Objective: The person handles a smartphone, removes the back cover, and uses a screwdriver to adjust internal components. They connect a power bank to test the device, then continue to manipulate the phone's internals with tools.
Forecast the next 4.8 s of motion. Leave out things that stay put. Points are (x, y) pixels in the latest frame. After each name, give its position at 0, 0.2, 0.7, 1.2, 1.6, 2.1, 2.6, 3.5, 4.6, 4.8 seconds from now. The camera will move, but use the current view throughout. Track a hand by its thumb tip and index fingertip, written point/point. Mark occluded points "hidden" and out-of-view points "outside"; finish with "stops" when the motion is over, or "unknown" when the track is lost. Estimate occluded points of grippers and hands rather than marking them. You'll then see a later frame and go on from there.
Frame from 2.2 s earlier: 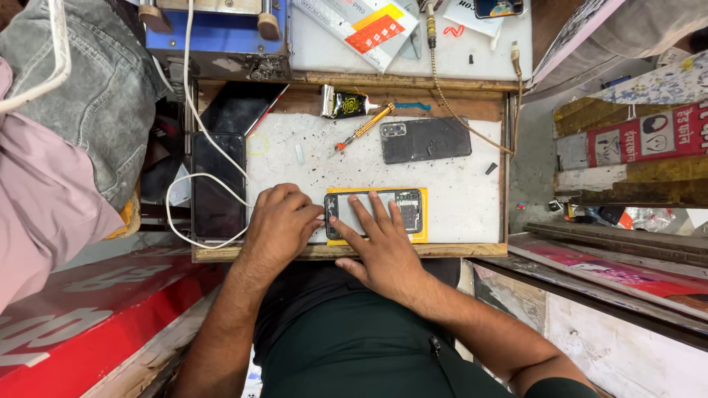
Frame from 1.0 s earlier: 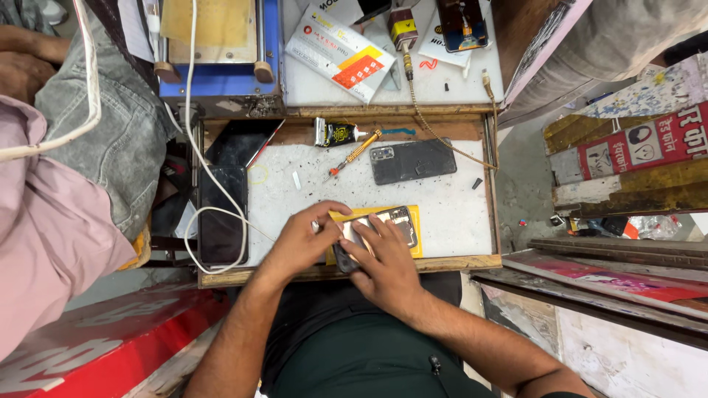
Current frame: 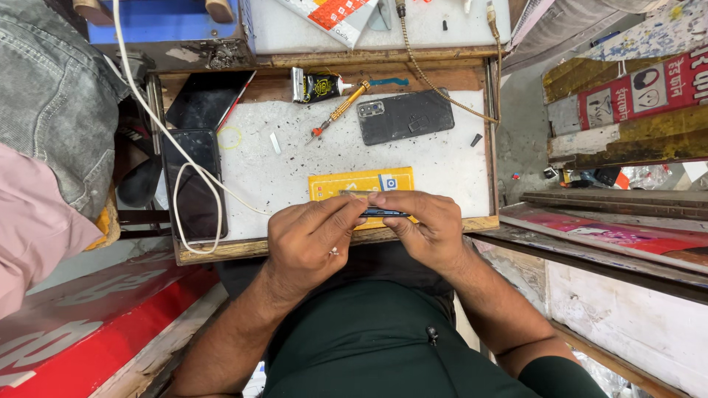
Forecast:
opened smartphone: (372, 208) (372, 209) (378, 210) (377, 179) (380, 165) (415, 166) (407, 170) (433, 166) (360, 186) (364, 186)
white charging cable: (186, 166) (194, 162) (198, 164) (180, 200) (197, 196) (155, 221) (138, 263) (139, 265) (257, 158) (257, 158)
left hand: (353, 214)/(362, 198) (367, 215)/(366, 200) (367, 215)/(368, 196) (357, 221)/(343, 179) (350, 211)/(340, 165) (341, 223)/(353, 195) (378, 225)/(371, 208) (369, 224)/(362, 210) (377, 234)/(341, 152) (373, 247)/(359, 160)
right hand: (381, 218)/(380, 201) (378, 220)/(380, 203) (381, 220)/(384, 198) (390, 217)/(382, 211) (419, 187)/(419, 137) (427, 161)/(397, 121) (417, 163)/(390, 125) (434, 171)/(429, 115) (376, 213)/(379, 172) (370, 226)/(379, 146)

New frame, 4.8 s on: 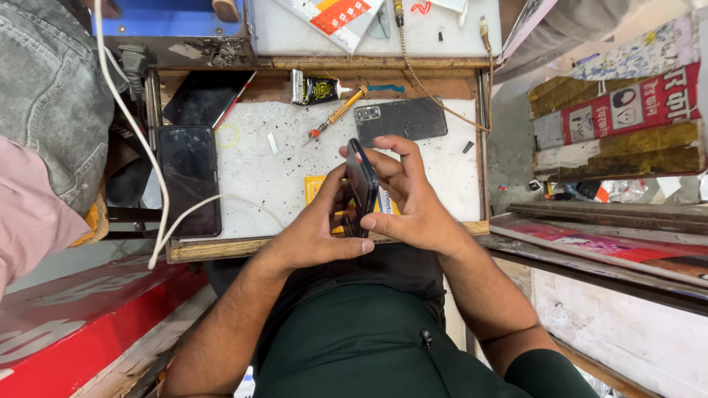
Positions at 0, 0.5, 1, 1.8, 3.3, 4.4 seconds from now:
opened smartphone: (361, 186) (332, 185) (348, 185) (369, 199) (396, 181) (375, 183)
left hand: (368, 246)/(356, 161) (358, 249)/(333, 161) (369, 221)/(318, 171) (353, 212)/(344, 201) (375, 225)/(352, 166) (359, 200)/(360, 186)
right hand: (367, 225)/(377, 147) (345, 236)/(336, 153) (366, 218)/(356, 151) (402, 183)/(401, 166) (430, 172)/(408, 155) (405, 158)/(385, 146)

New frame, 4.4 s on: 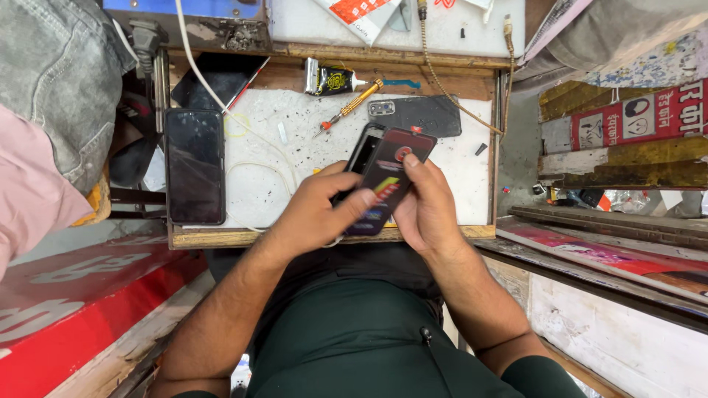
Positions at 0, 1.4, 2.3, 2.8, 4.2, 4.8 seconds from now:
opened smartphone: (386, 181) (353, 188) (340, 171) (357, 178) (382, 196) (387, 185)
white charging cable: (279, 150) (279, 150) (279, 150) (279, 150) (279, 150) (80, 238)
left hand: (369, 198)/(371, 183) (332, 182)/(353, 183) (324, 175)/(342, 169) (342, 184)/(320, 128) (246, 197)/(248, 179) (255, 265)/(254, 239)
right hand: (419, 157)/(399, 144) (388, 152)/(391, 169) (374, 218)/(362, 223) (369, 222)/(360, 193) (420, 188)/(360, 184) (401, 194)/(358, 176)

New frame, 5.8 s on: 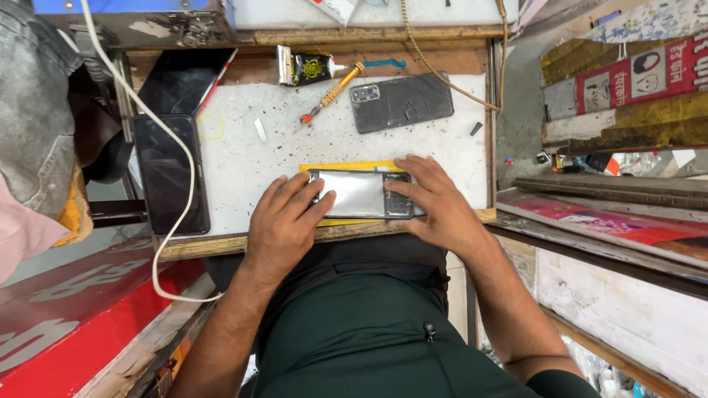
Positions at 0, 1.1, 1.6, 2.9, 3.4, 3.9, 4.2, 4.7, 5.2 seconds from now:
opened smartphone: (361, 195) (341, 178) stops
dark grey phone back cover: (402, 102) (402, 102) (402, 102) (374, 117) (254, 145) (246, 138) stops
orange screwdriver: (333, 93) (333, 93) (333, 93) (355, 129) (249, 165) (228, 151) (199, 192) (282, 209) (303, 216)
left hand: (316, 209)/(329, 193) (315, 220)/(316, 173) (317, 186)/(311, 151) (342, 154)/(339, 108) (266, 180)/(231, 150) (234, 167)/(224, 152) (227, 185)/(205, 174) (312, 207)/(249, 191) (333, 207)/(288, 206)
right hand: (401, 222)/(393, 185) (397, 199)/(411, 155) (416, 167)/(412, 155) (468, 148)/(462, 141) (429, 141)/(427, 128) (417, 122)/(422, 120) (420, 128)/(424, 127) (349, 198)/(357, 195) (345, 200)/(348, 191)

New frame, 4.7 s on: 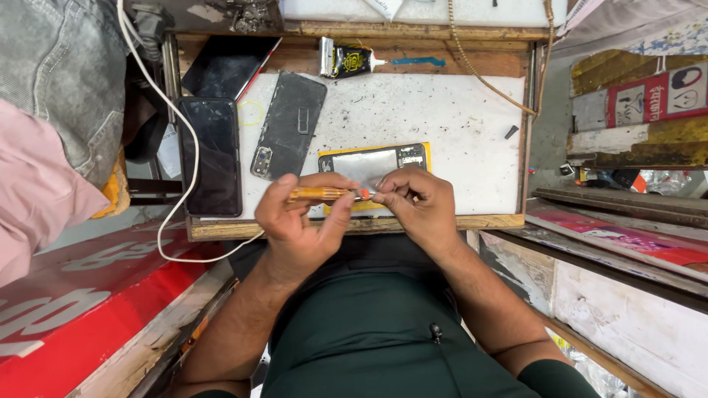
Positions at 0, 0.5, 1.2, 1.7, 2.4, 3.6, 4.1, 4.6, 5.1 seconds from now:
opened smartphone: (373, 169) (373, 169) (373, 174) (374, 174) (375, 179) (378, 186) (381, 181) stops
orange screwdriver: (330, 193) (349, 202) (307, 162) (310, 157) (331, 161) hidden hidden hidden (320, 184)
left hand: (346, 198)/(293, 175) (367, 199)/(331, 193) (326, 159)/(289, 149) (327, 157)/(296, 143) (332, 156)/(340, 129) (345, 161)/(360, 133) (345, 161)/(355, 137) (342, 162)/(352, 131) (335, 186)/(305, 158)
right hand: (378, 193)/(386, 191) (373, 194)/(378, 186) (349, 206)/(347, 180) (348, 207)/(345, 184) (363, 216)/(362, 170) (360, 148)/(360, 142) (353, 195)/(357, 188) (347, 195)/(358, 189) (353, 196)/(360, 190)

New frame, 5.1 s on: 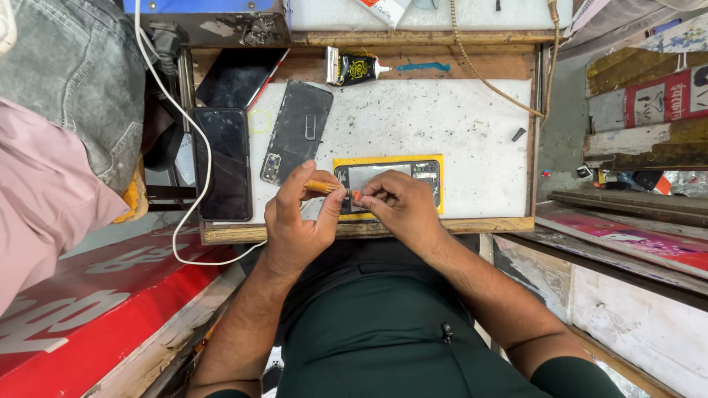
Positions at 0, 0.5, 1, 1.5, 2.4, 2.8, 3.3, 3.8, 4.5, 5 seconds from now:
opened smartphone: (387, 186) (387, 186) (387, 186) (387, 186) (395, 167) (396, 172) stops
orange screwdriver: (325, 188) (331, 191) (326, 192) (337, 194) (308, 192) (314, 185) (315, 179) hidden hidden hidden
flat yellow box: (388, 187) (388, 187) (388, 187) (388, 187) (396, 168) stops
left hand: (340, 190)/(310, 163) (343, 191)/(313, 167) (342, 190)/(308, 166) (350, 192)/(329, 175) (324, 188)/(286, 173) (338, 182)/(300, 163) (340, 178)/(302, 156) (353, 194)/(360, 179) (353, 197)/(370, 175) (352, 188)/(365, 170)
right hand: (360, 200)/(367, 194) (362, 200)/(367, 192) (363, 199)/(367, 192) (364, 199)/(368, 192) (372, 205)/(357, 156) (369, 208)/(363, 163) (368, 208)/(363, 162) (369, 206)/(365, 163) (444, 134)/(443, 121) (394, 205)/(388, 153)

